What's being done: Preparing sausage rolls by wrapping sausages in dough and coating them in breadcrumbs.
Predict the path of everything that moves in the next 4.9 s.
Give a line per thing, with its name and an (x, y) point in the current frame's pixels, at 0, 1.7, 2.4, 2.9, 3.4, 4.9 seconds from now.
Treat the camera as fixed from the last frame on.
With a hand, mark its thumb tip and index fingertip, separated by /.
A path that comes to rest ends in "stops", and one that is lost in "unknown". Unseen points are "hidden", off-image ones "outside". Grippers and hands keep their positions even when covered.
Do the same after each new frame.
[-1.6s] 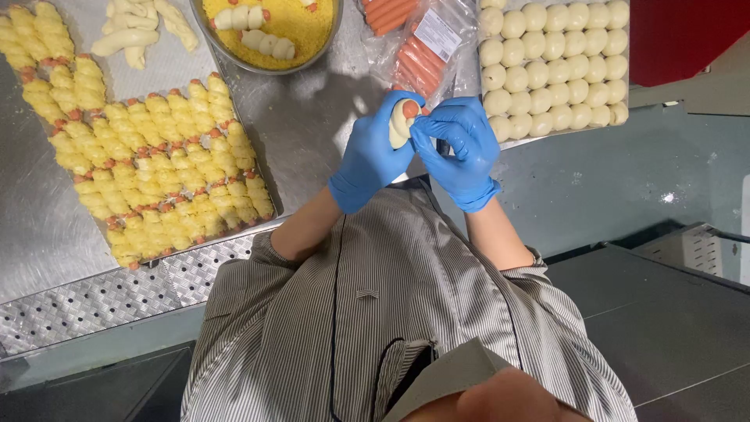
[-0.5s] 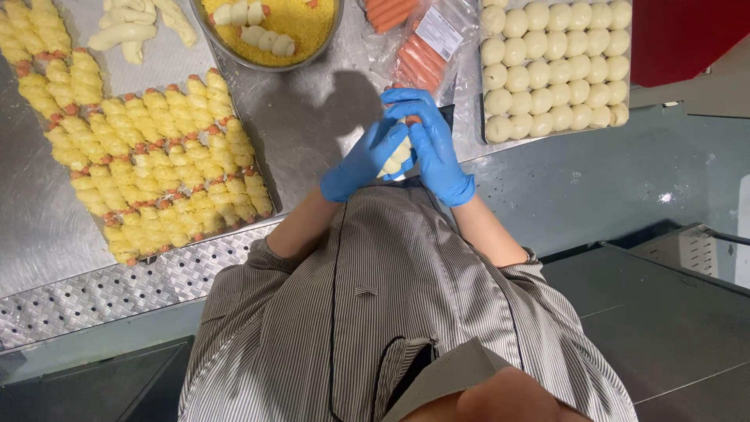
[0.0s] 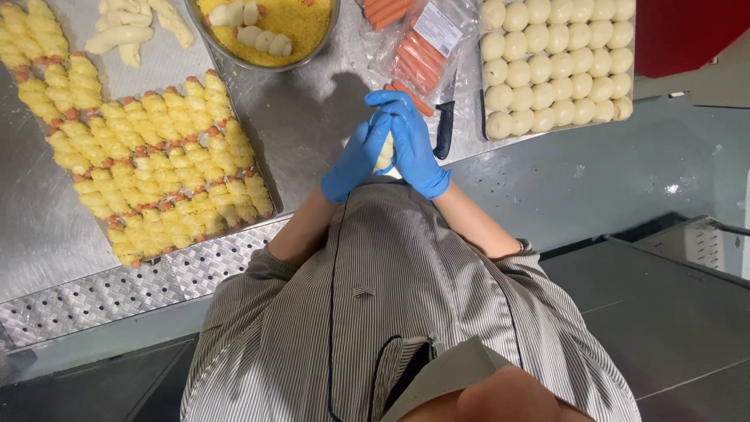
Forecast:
dough-wrapped sausage: (384, 150) (304, 17) stops
strip of dough: hidden hidden hidden (333, 45) (427, 136) (482, 162)
left hand: (391, 140)/(390, 125) (109, 46)/(89, 29) unknown
right hand: (395, 124)/(377, 116) (369, 118)/(360, 76) (384, 123)/(378, 87) (387, 115)/(409, 52) (412, 160)/(421, 129) (466, 184)/(486, 150)

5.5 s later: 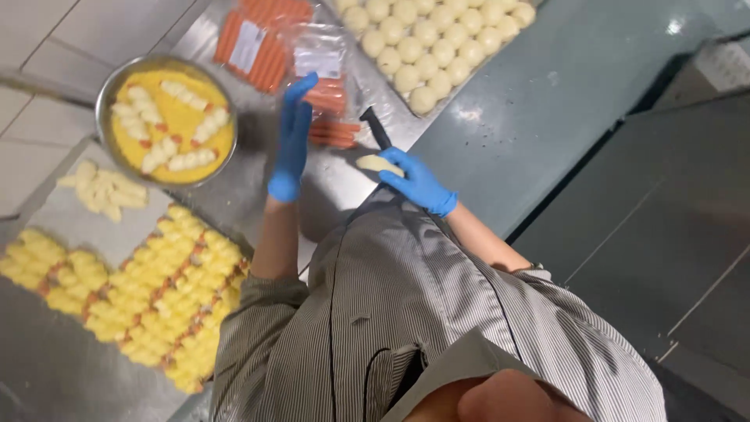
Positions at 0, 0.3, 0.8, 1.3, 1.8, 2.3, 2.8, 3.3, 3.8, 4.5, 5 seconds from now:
strip of dough: (380, 165) (385, 151) (397, 150) (388, 125) (388, 140) (380, 159) (362, 164) (338, 148) (360, 143) (343, 142) (314, 128)
sausage: (332, 142) (332, 142) (331, 142) (335, 109) (366, 139) (361, 168) (331, 177) (325, 136) hidden hidden (296, 121)
left hand: (309, 104)/(314, 85) (305, 120)/(304, 119) (336, 150)/(339, 141) (336, 112)/(332, 90) (373, 149)/(373, 126) (375, 167)/(367, 150) (343, 181)/(359, 154) (330, 156)/(334, 163) (357, 175)/(357, 169) (337, 156)/(338, 153) (299, 138)/(313, 152)
right hand: (380, 175)/(377, 162) (385, 161)/(384, 152) (390, 156)/(394, 147) (384, 132)/(391, 121) (389, 136)/(397, 139) (386, 167)/(379, 138) (387, 172)/(388, 193) (368, 196)/(357, 182) (360, 153)/(345, 137) (345, 162)/(322, 141) (340, 176)/(338, 164)

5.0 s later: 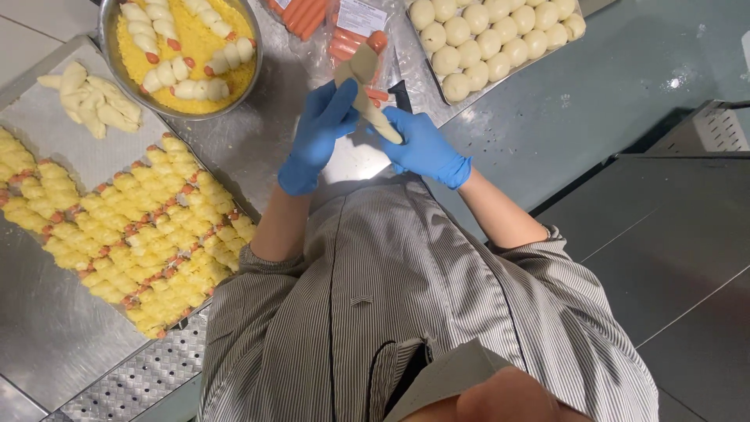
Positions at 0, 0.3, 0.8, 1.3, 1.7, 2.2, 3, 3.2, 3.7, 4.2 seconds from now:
strip of dough: (361, 84) (405, 171) (350, 61) (376, 116) (363, 60) (362, 68) (405, 197) (378, 106) (393, 167) (379, 119)
sausage: (360, 68) (404, 179) (348, 47) (358, 48) (367, 50) (361, 62) (403, 201) (402, 192) (398, 168) (383, 118)
left hand: (346, 91)/(354, 109) (386, 179)/(385, 173) (336, 82)/(341, 93) (371, 138)/(362, 139) (348, 98)/(349, 78) (360, 99)/(350, 104) (382, 186)/(378, 178) (384, 136)/(369, 140) (402, 198)/(432, 171) (399, 132)/(404, 107)
right hand: (375, 143)/(373, 130) (384, 131)/(367, 121) (380, 133)/(379, 97) (388, 125)/(366, 99) (378, 136)/(368, 128) (379, 123)/(371, 97) (394, 156)/(388, 159) (379, 127)/(373, 112) (395, 148)/(389, 132) (407, 127)/(410, 104)

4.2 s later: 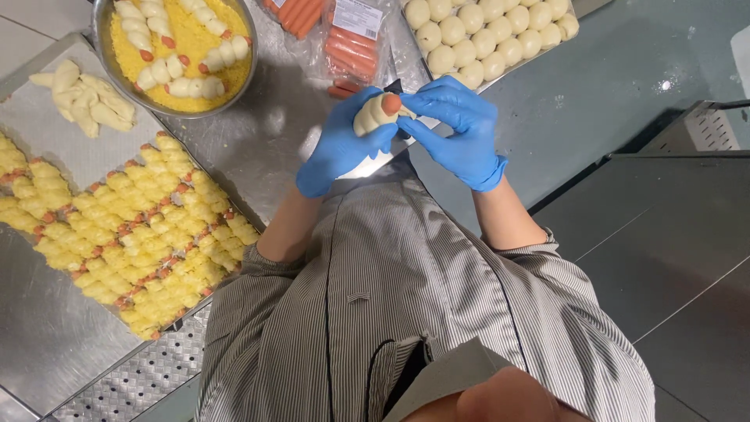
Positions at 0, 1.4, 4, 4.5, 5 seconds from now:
strip of dough: (375, 115) (394, 121) (197, 40) stops
sausage: (379, 114) (397, 116) (198, 42) stops
left hand: (394, 129)/(399, 103) (410, 125)/(396, 85) (28, 168)/(25, 169) unknown
right hand: (402, 123)/(405, 99) (401, 122)/(407, 111) (318, 145)/(296, 126) (307, 145)/(282, 128) outside

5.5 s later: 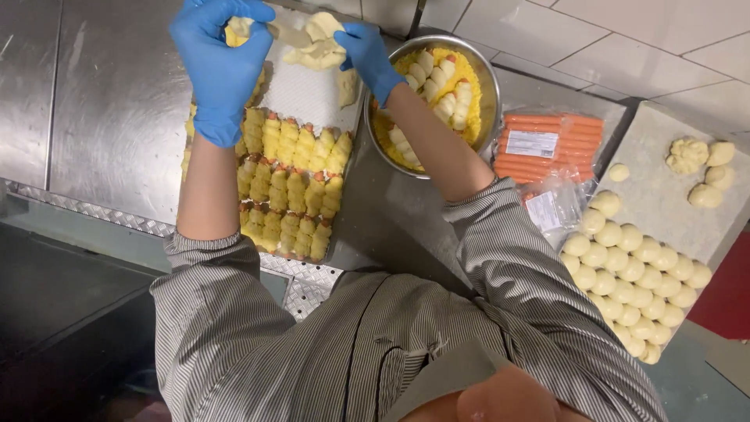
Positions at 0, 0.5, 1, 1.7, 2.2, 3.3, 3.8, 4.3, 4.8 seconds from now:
strip of dough: (281, 33) (299, 50) (502, 174) outside outside outside (526, 367) (527, 347) (546, 370)
left hand: (259, 26)/(264, 18) (280, 36)/(280, 29) (450, 152)/(455, 134) outside outside outside (616, 300)/(565, 314) (565, 374)/(602, 343) (480, 260)/(491, 255)
right hand: (334, 33)/(334, 45) (317, 64)/outside (555, 211)/(565, 193) outside outside (458, 420)/(455, 410) (493, 379)/(498, 364) (520, 357)/(524, 339) (547, 376)/(551, 359)

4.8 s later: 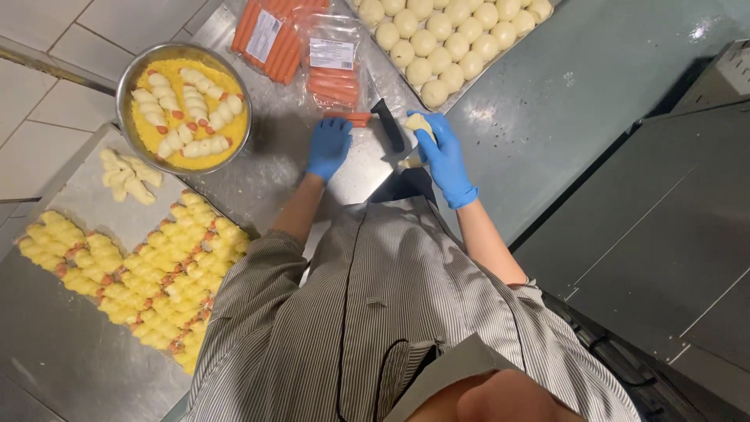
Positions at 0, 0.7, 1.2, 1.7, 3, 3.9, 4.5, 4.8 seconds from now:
strip of dough: (420, 129) (456, 122) (482, 132) (473, 151) (435, 130) (418, 113) (416, 90) (433, 114)
sausage: (343, 123) (399, 81) (461, 134) (463, 150) (419, 103) (418, 107) (412, 83) (439, 105)
left hand: (349, 139)/(350, 127) (400, 89)/(401, 64) (455, 146)/(471, 130) (461, 160)/(464, 130) (413, 142)/(411, 132) (403, 128)/(400, 139) (398, 114)/(396, 105) (414, 135)/(413, 134)
right hand: (421, 131)/(414, 120) (445, 130)/(467, 103) (479, 137)/(492, 146) (476, 170)/(510, 105) (455, 178)/(444, 162) (417, 177)/(410, 150) (425, 145)/(433, 123) (436, 158)/(422, 173)

